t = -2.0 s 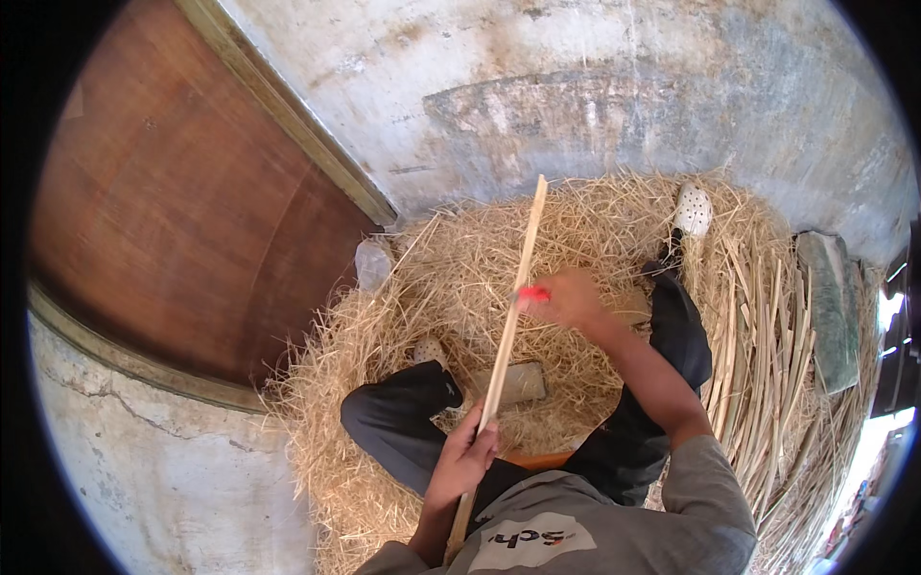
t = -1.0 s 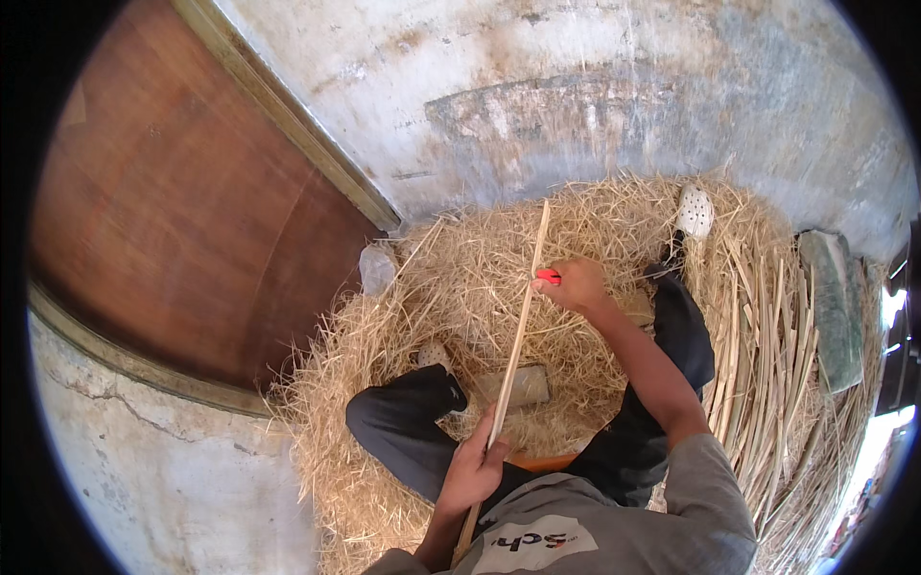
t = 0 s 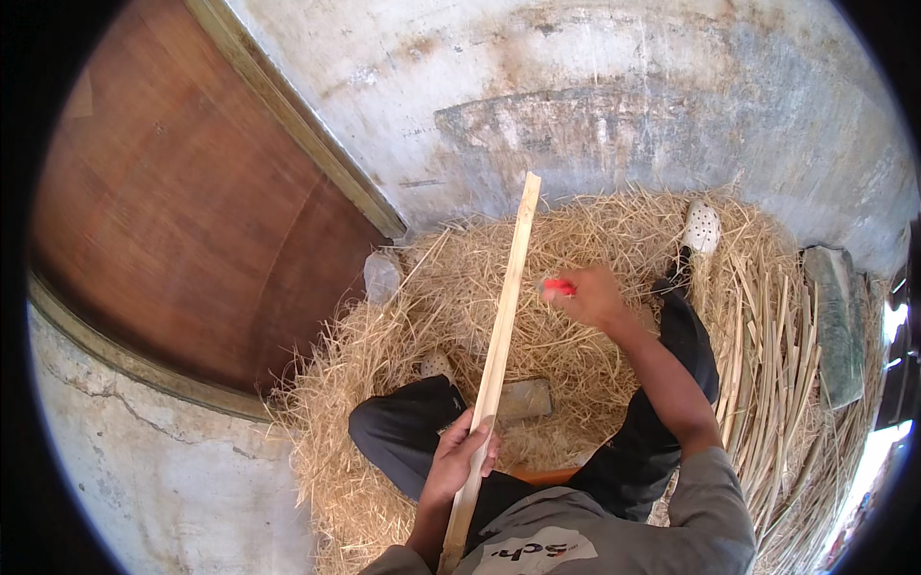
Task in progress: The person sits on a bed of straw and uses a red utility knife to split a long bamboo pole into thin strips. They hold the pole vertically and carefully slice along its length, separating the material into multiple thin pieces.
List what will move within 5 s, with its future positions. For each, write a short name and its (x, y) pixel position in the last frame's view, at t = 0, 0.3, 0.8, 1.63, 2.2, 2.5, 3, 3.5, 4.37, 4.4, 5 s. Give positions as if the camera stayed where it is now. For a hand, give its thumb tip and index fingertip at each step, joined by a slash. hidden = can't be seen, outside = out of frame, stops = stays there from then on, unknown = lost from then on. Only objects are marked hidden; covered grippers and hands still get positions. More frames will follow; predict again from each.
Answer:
long bamboo strip: (497, 362) (506, 364) (524, 380) (509, 360) (529, 375) (528, 384) (511, 361) (515, 364) (526, 381) (528, 383) (504, 354)
red utility knife: (560, 287) (540, 310) (590, 235) (546, 314) (592, 238) (622, 217) (545, 322) (553, 303) (577, 256) (580, 255) (552, 299)
left hand: (486, 426)/(497, 407) (495, 426)/(505, 407) (509, 450)/(522, 442) (499, 419)/(515, 420) (507, 445)/(524, 444) (510, 459)/(523, 453) (503, 432)/(511, 426) (506, 437)/(509, 433) (511, 459)/(507, 457) (513, 459)/(509, 457) (496, 434)/(506, 421)
right hand: (541, 295)/(569, 292) (521, 330)/(556, 309) (578, 227)/(596, 246) (529, 338)/(560, 311) (574, 238)/(593, 240) (610, 211)/(622, 239) (527, 344)/(566, 325) (532, 322)/(571, 305) (566, 262)/(591, 260) (566, 262)/(591, 260) (534, 309)/(564, 307)

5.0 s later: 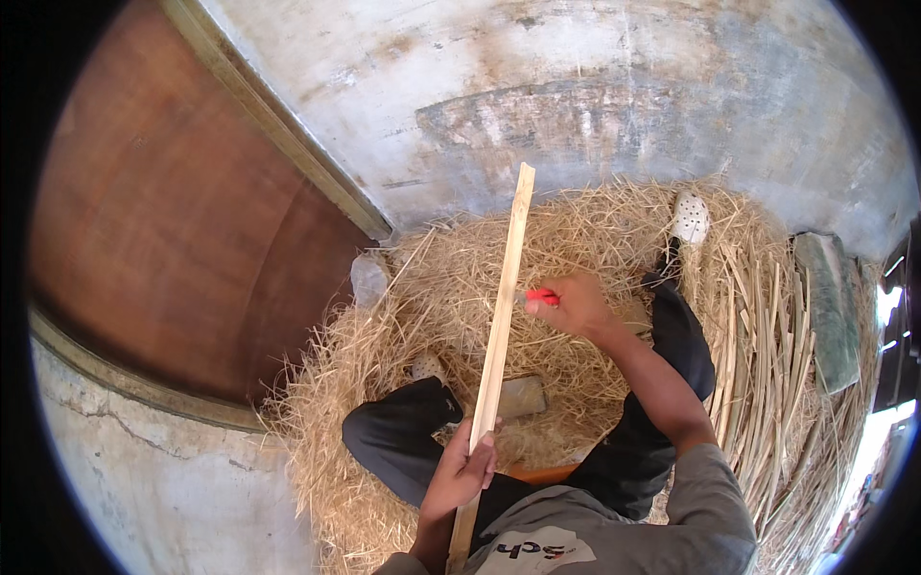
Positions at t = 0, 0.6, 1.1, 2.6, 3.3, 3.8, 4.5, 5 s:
long bamboo strip: (495, 355) (505, 365) (518, 376) (527, 383) (484, 380) (499, 364) (515, 374) (501, 389)
red utility knife: (541, 296) (539, 291) (561, 240) (578, 253) (593, 234) (531, 325) (568, 251) (636, 193)
left hand: (491, 437)/(499, 423) (502, 449)/(492, 416) (509, 458)/(503, 427) (514, 472)/(510, 459) (479, 453)/(493, 458) (488, 423)/(501, 444) (500, 443)/(510, 462) (489, 469)/(497, 486)
right hand: (524, 307)/(554, 304) (518, 306)/(553, 297) (540, 247)/(570, 249) (562, 255)/(587, 259) (583, 228)/(595, 250) (512, 347)/(542, 323) (549, 262)/(576, 254) (628, 186)/(637, 218)

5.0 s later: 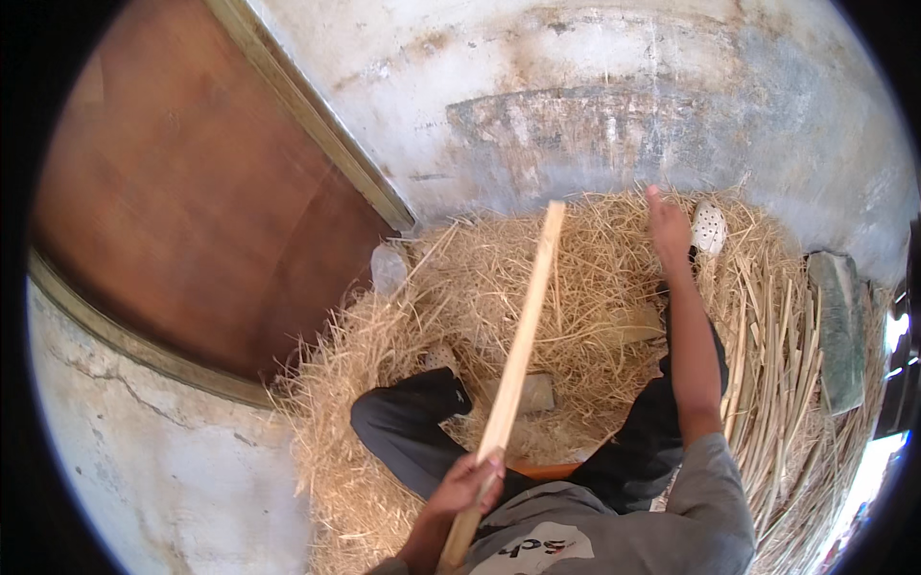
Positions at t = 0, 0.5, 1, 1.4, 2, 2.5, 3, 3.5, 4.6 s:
long bamboo strip: (512, 379) (526, 359) (540, 379) (508, 380) (509, 356) (515, 361) (513, 358) (569, 406) (513, 356)
red utility knife: (653, 198) (585, 262) (606, 239) (626, 226) (548, 310) (554, 307) (552, 305) (660, 202) (556, 284)
left hand: (495, 457)/(501, 475) (503, 438)/(511, 458) (509, 463)/(514, 483) (491, 457)/(498, 473) (501, 426)/(505, 445) (501, 433)/(509, 452) (503, 428)/(509, 446) (522, 485)/(522, 498) (507, 425)/(510, 440)
right hand: (646, 191)/(654, 223) (577, 270)/(591, 269) (601, 242)/(615, 243) (620, 217)/(631, 242) (528, 329)/(561, 309) (536, 322)/(565, 309) (537, 306)/(568, 295) (654, 191)/(655, 228) (540, 293)/(570, 281)

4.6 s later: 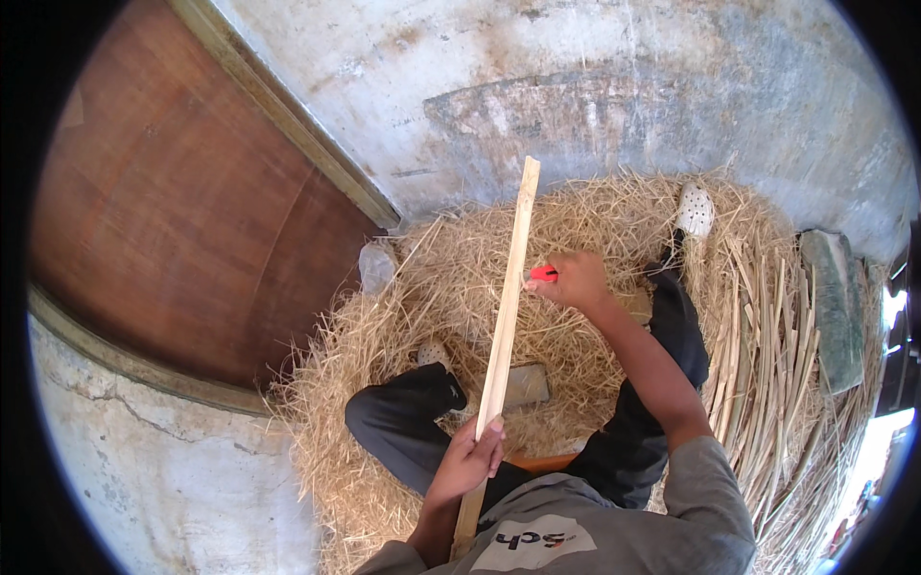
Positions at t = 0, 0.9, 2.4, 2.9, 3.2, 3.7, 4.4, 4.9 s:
long bamboo strip: (501, 351) (514, 357) (502, 344) (505, 353) (548, 371) (500, 341) (507, 347) (519, 357)
red utility knife: (543, 275) (558, 266) (535, 299) (547, 263) (638, 196) (538, 300) (553, 267) (576, 225)
left hand: (497, 420)/(502, 435) (501, 436)/(505, 452) (498, 420)/(501, 438) (503, 431)/(506, 448) (519, 462)/(520, 477) (492, 421)/(498, 443) (499, 426)/(505, 447) (506, 439)/(510, 460)
right hand: (526, 285)/(556, 271) (542, 276)/(566, 270) (516, 318)/(551, 301) (527, 274)/(559, 265) (631, 179)/(645, 207) (518, 319)/(551, 304) (532, 282)/(567, 268) (558, 230)/(585, 229)

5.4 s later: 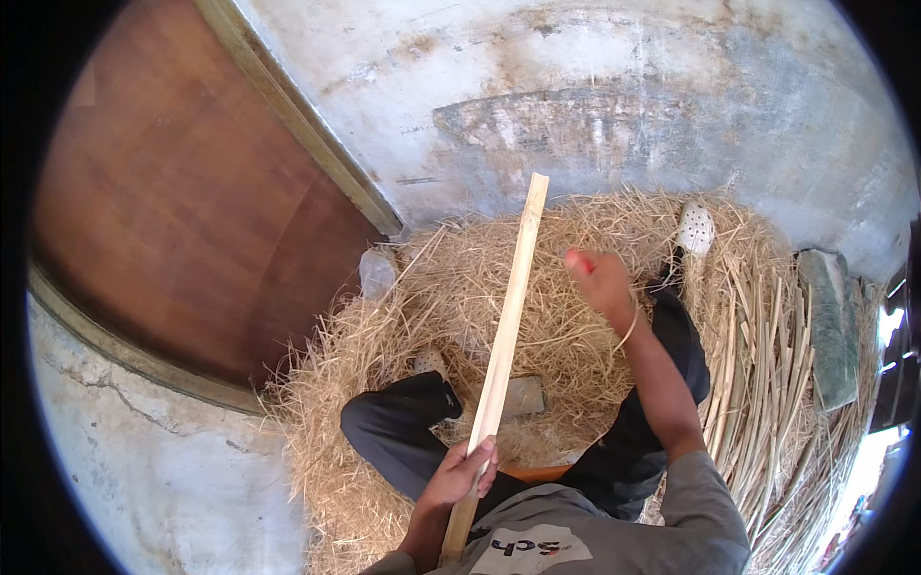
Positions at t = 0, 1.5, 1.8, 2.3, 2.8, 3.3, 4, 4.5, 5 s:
long bamboo strip: (501, 361) (501, 378) (500, 360) (499, 371) (505, 373) (511, 379) (544, 391) (494, 361) (500, 369)
red utility knife: (581, 262) (603, 233) (533, 307) (527, 313) (534, 313) (553, 279) (616, 223) (526, 320) (532, 298)
left hand: (488, 440)/(494, 461) (486, 455)/(500, 463) (488, 440)/(496, 414) (494, 445)/(485, 416) (497, 452)/(485, 420) (498, 460)/(484, 428) (511, 486)/(504, 451) (481, 443)/(489, 417) (492, 451)/(494, 421)
right hand: (561, 260)/(579, 271) (591, 229)/(604, 252) (516, 321)/(547, 314) (508, 332)/(541, 315) (513, 332)/(544, 316) (531, 285)/(556, 288) (608, 211)/(626, 236) (508, 335)/(542, 325) (509, 321)/(539, 311)

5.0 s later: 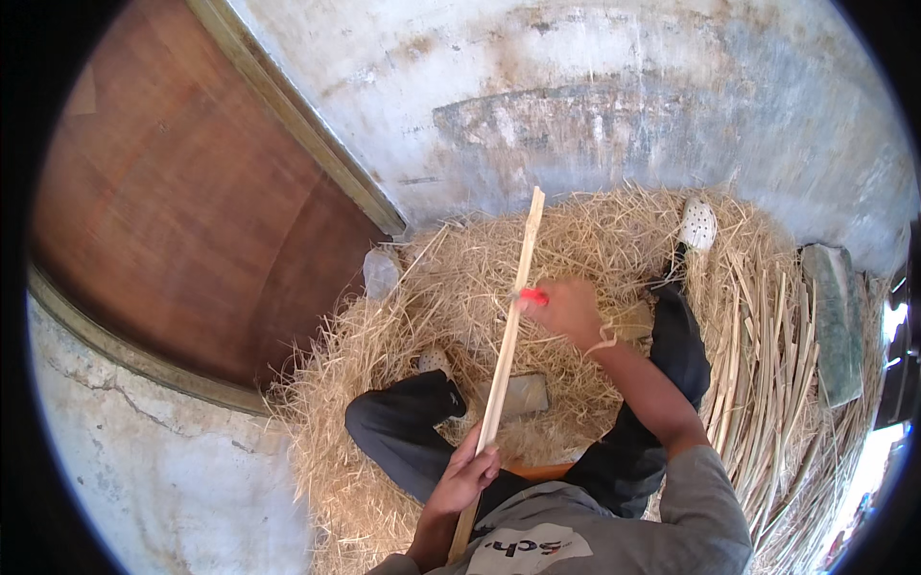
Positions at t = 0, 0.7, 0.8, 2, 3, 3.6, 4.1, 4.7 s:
long bamboo strip: (502, 368) (521, 396) (501, 389) (503, 366) (518, 377) (497, 363) (509, 371) (505, 355)
red utility knife: (534, 296) (642, 214) (613, 208) (531, 314) (572, 246) (542, 274) (579, 249) (543, 277)
left hand: (494, 449)/(496, 420) (491, 483)/(498, 459) (489, 476)/(498, 453) (493, 436)/(504, 417) (504, 451)/(510, 431) (482, 443)/(499, 424) (491, 445)/(510, 434) (495, 428)/(509, 415)
right hand: (511, 319)/(541, 309) (594, 216)/(607, 239) (592, 215)/(604, 239) (519, 314)/(547, 312) (558, 244)/(580, 244) (531, 278)/(558, 277) (566, 245)/(585, 265) (529, 269)/(549, 278)

